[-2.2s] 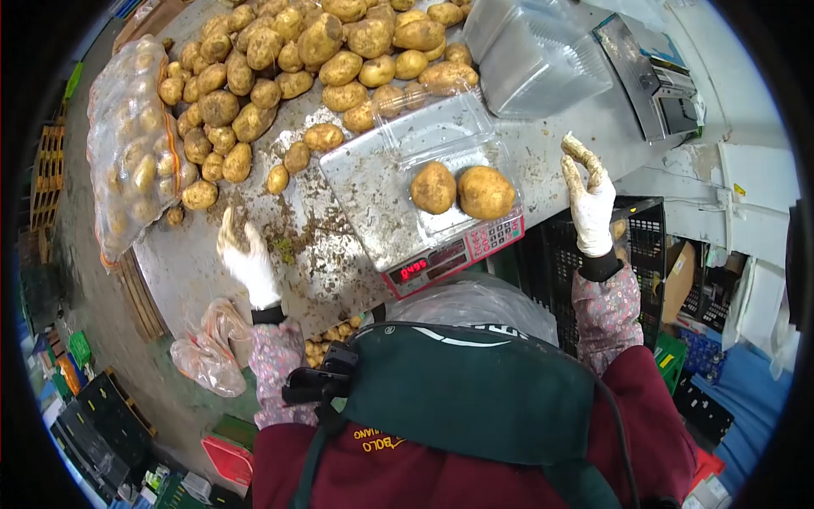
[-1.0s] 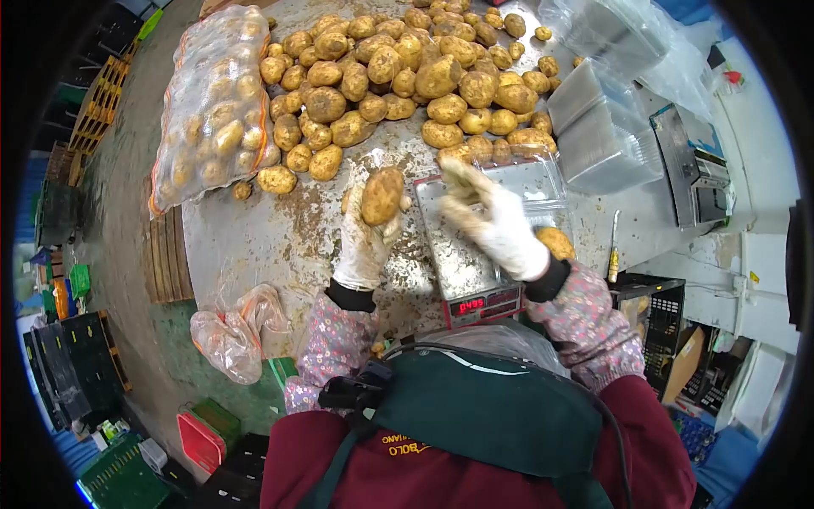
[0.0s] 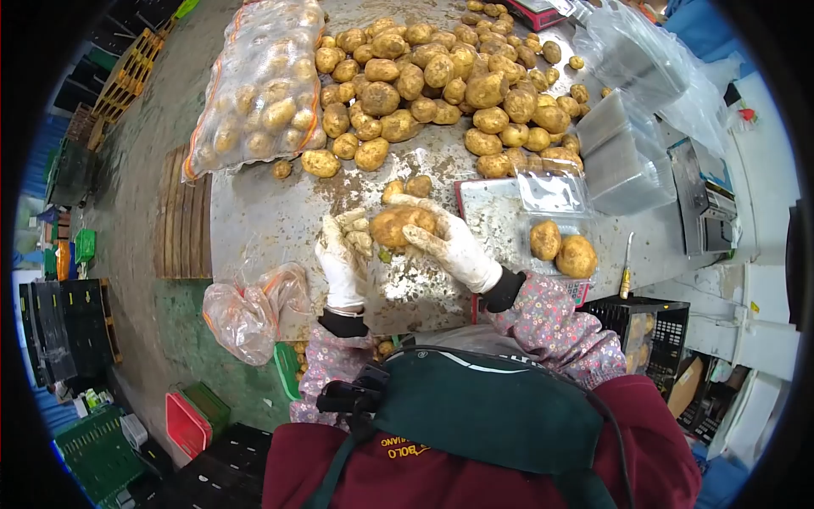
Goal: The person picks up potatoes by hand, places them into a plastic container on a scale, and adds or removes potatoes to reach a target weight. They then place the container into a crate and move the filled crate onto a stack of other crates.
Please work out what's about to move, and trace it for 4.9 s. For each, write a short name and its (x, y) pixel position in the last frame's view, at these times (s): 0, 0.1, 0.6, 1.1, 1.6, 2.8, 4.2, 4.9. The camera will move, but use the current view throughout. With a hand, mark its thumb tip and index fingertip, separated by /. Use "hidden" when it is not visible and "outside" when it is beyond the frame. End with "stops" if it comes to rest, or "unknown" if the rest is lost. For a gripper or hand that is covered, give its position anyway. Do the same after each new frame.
clear plastic clamshell container: (556, 227) (556, 227) (556, 227) (556, 227) (556, 227) (573, 232) (610, 426) hidden
clear plastic clamshell container: hidden hidden hidden hidden hidden hidden (633, 168) (547, 218)
small round potato: (544, 239) (544, 239) (544, 239) (544, 239) (551, 254) (563, 230) hidden hidden
oval brown potato: (402, 227) (409, 225) (420, 234) (595, 221) (564, 234) (596, 226) hidden hidden
left hand: (324, 219)/(356, 213) (339, 218)/(373, 216) (401, 212)/(412, 208) (552, 250)/(546, 218) (554, 279)/(570, 269) (562, 228)/(561, 219) (625, 223)/(638, 215) (379, 185)/(360, 177)
right hand: (406, 232)/(394, 209) (417, 233)/(410, 198) (454, 223)/(444, 199) (596, 241)/(605, 194) (575, 246)/(566, 222) (593, 290)/(586, 281) (627, 424)/(631, 429) (655, 252)/(659, 237)

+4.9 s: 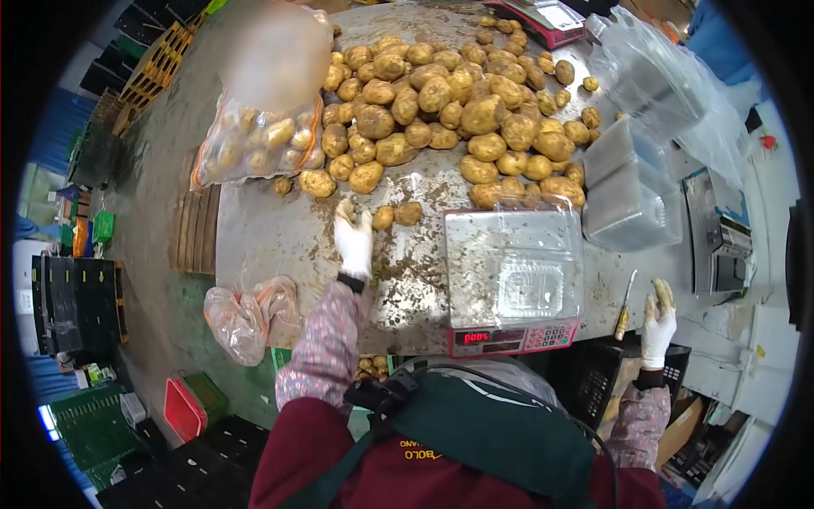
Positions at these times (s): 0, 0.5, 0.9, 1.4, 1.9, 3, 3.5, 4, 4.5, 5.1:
round yellow potato: (366, 177) (364, 196) (365, 257) (370, 280) (516, 282) stops
oblong yellow potato: (317, 183) (317, 183) (317, 183) (317, 183) (317, 183) (332, 227) (466, 260) (546, 272) stops
small round yellow potato: (341, 167) (341, 167) (341, 167) (341, 167) (341, 167) (341, 167) (341, 167) (345, 166) (356, 215) (427, 282)
left hand: (366, 211)/(349, 202) (377, 198)/(355, 188) (358, 259)/(352, 239) (337, 268)/(351, 259) (337, 240)/(323, 226) (304, 216)/(346, 210) (362, 210)/(373, 219) (357, 175)/(338, 158) (333, 203)/(371, 202) (411, 260)/(425, 251)
right hand: (651, 299)/(657, 283) (483, 252)/(478, 233) (373, 231)/(365, 235) (379, 256)/(370, 265) (510, 279)/(527, 259) (384, 254)/(380, 204) (465, 254)/(470, 230) (574, 268)/(572, 256) (434, 275)/(445, 251) (418, 300)/(430, 251)

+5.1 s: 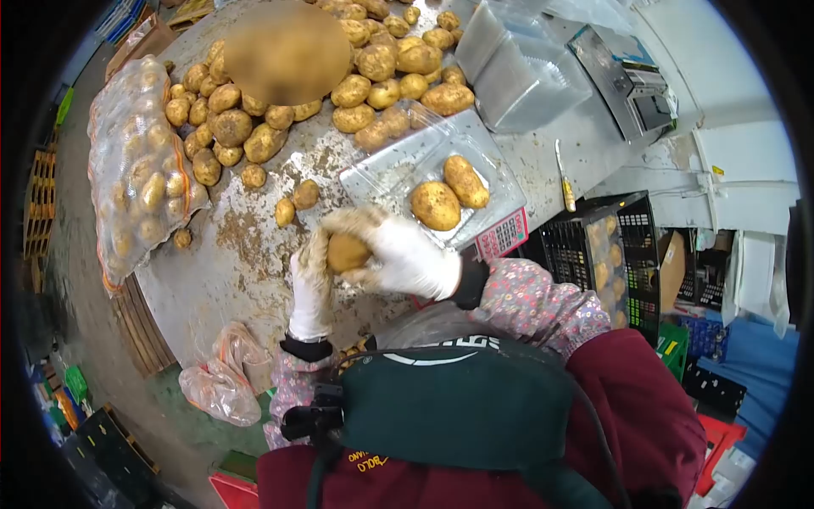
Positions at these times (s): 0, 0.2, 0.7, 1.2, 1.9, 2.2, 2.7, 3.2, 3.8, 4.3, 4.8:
clear plastic clamshell container: (441, 176) (441, 176) (441, 176) (441, 176) (454, 180) (454, 194) (465, 188) (463, 201) (468, 190) (578, 226) (628, 231)
round yellow potato: (435, 205) (435, 205) (427, 191) (439, 179) (444, 205) (441, 210) (442, 209) (438, 209) (448, 188) (586, 188) hidden
oblong yellow potato: (466, 182) (473, 179) (498, 172) (539, 204) (539, 204) (539, 204) (539, 204) (529, 199) (563, 207) (649, 253) hidden
small round yellow potato: (347, 251) (477, 173) (544, 168) (490, 150) (479, 165) (475, 171) (468, 179) (459, 180) (473, 172) (594, 217) hidden
left hand: (322, 237)/(332, 221) (374, 190)/(372, 174) (489, 202)/(472, 150) (497, 232)/(484, 177) (457, 209)/(432, 179) (426, 197)/(401, 183) (390, 123)/(420, 122) (410, 238)/(405, 232) (423, 210)/(422, 205) (603, 167)/(597, 159) (570, 95)/(560, 89)
right hand: (349, 273)/(332, 218) (460, 173)/(476, 146) (538, 166)/(541, 148) (476, 162)/(477, 128) (443, 161)/(437, 126) (459, 186)/(444, 165) (557, 167)/(536, 167) (516, 231)/(510, 223) (505, 239)/(505, 228) (604, 236)/(594, 222) (634, 243)/(626, 234)

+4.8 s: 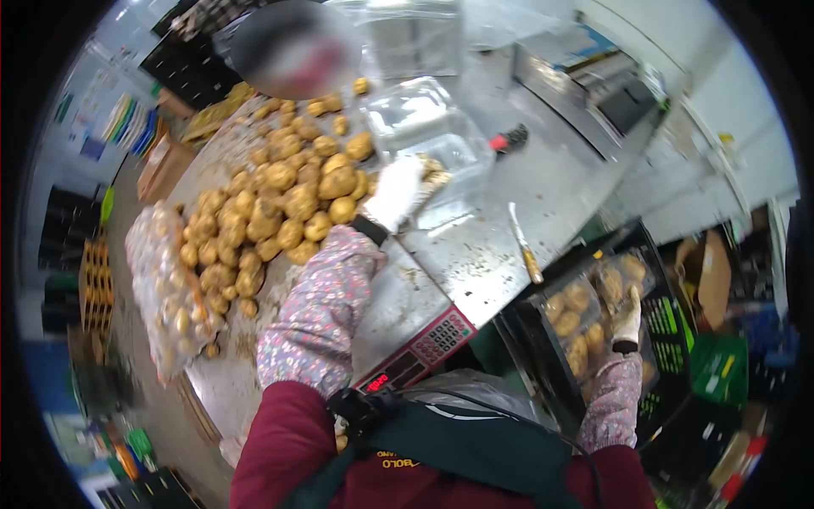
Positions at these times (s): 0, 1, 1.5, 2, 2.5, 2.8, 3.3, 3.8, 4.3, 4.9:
clear plastic clamshell container: (422, 137) (372, 292) stops
large oblong muddy potato: (300, 202) (300, 202) (293, 221) (312, 282) (346, 295) (417, 302) (383, 322) (364, 327) stops
potato with dark patch: (221, 274) (221, 274) (221, 274) (221, 274) (221, 274) (221, 274) (221, 274) (220, 310) (230, 358) hidden
left hand: (445, 178)/(437, 175) (303, 281)/(280, 262) (230, 240)/(240, 227) (242, 308)/(251, 286) (263, 309)/(279, 301) (256, 327)/(267, 328) (226, 295)/(215, 297) (202, 318)/(218, 305) (207, 377)/(225, 347) (250, 417)/(244, 411)
right hand: (632, 289)/(622, 280) (579, 212)/(583, 203) (467, 216)/(465, 203) (274, 311)/(273, 307) (273, 354)/(274, 299) (361, 348)/(373, 306) (353, 334)/(369, 293) (349, 312)/(348, 291) (247, 368)/(236, 354) (272, 395)/(266, 385)

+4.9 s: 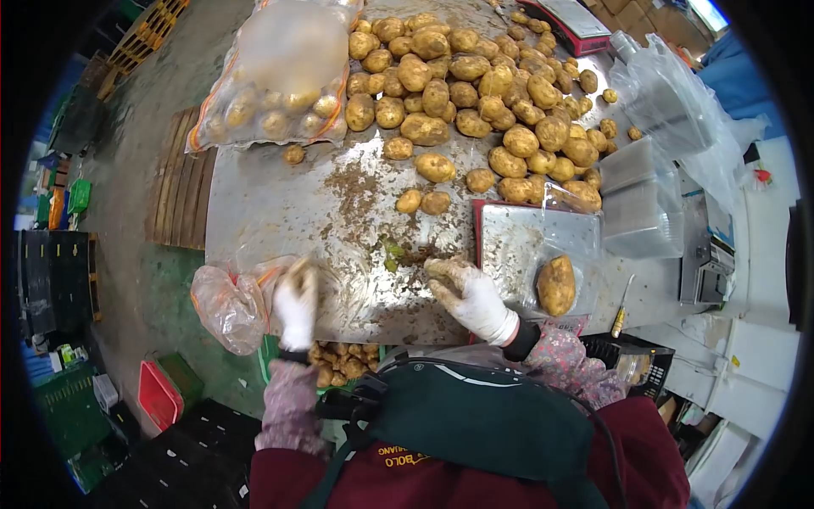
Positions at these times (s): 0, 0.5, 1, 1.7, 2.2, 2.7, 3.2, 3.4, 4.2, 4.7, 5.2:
clear plastic clamshell container: (563, 255) (563, 255) (563, 255) (563, 255) (563, 255) (563, 255) (551, 280) (548, 276) (612, 355) (627, 406) (619, 397)
clear plastic clamshell container: hidden hidden hidden hidden hidden hidden hidden hidden hidden (655, 232) (621, 235)
large oblong muddy potato: (556, 285) (556, 285) (556, 285) (556, 285) (556, 285) (556, 285) (553, 284) (550, 279) (634, 347) (626, 410) hidden
large oval yellow potato: (435, 167) (441, 164) (429, 216) (494, 261) (594, 291) (585, 290) (573, 288) (570, 285) (611, 380) (634, 405) hidden
left hand: (309, 273)/(302, 259) (444, 179)/(442, 152) (395, 192)/(426, 191) (475, 247)/(479, 241) (486, 216)/(487, 228) (529, 211)/(519, 204) (522, 299)/(514, 291) (515, 297)/(512, 286) (666, 326)/(661, 321) (667, 237)/(662, 230) (607, 294)/(626, 288)
right hand: (438, 284)/(433, 267) (446, 295)/(444, 276) (467, 244)/(475, 211) (509, 264)/(508, 243) (609, 299)/(617, 291) (613, 317)/(610, 313) (592, 332)/(589, 321) (582, 326)/(583, 320) (640, 379)/(635, 356) (630, 419)/(629, 409) (639, 407)/(634, 406)

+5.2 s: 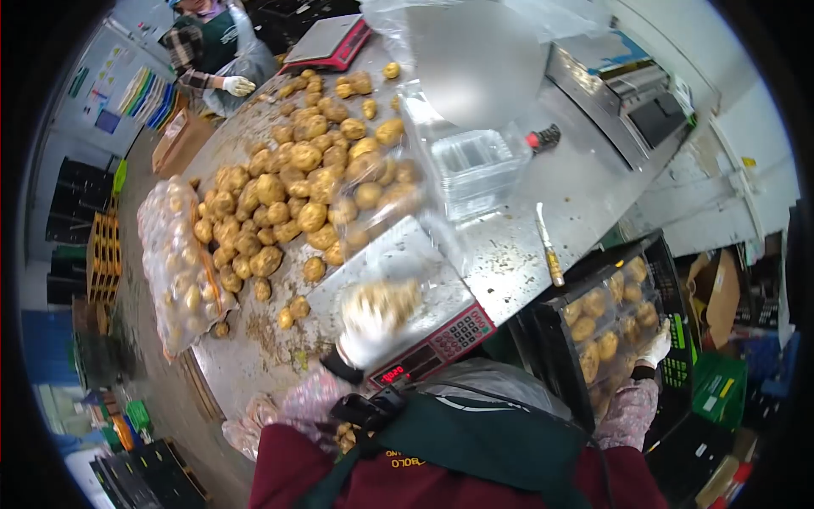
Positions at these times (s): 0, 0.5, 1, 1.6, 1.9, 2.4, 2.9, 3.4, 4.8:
clear plastic clamshell container: (388, 235) (377, 291) stops
round golden potato: hidden (297, 223) (284, 230) (348, 313) (364, 334) (347, 330) hidden hidden (368, 327)
large speckled potato: hidden hidden hidden (301, 244) (328, 232) (278, 260) (294, 304) (322, 307) (401, 313)
left hand: (405, 308)/(413, 290) (314, 245)/(293, 231) (260, 228)/(284, 218) (304, 245)/(305, 241) (336, 234)/(316, 221) (249, 263)/(277, 243) (254, 303)/(285, 276) (305, 320)/(314, 292) (274, 337)/(267, 327)
right hand: (666, 319)/(663, 319) (553, 219)/(549, 204) (462, 235)/(455, 229) (347, 334)/(337, 281) (362, 353)/(360, 308) (353, 318)/(346, 292) (301, 337)/(295, 281) (308, 339)/(317, 282) (464, 310)/(473, 291)

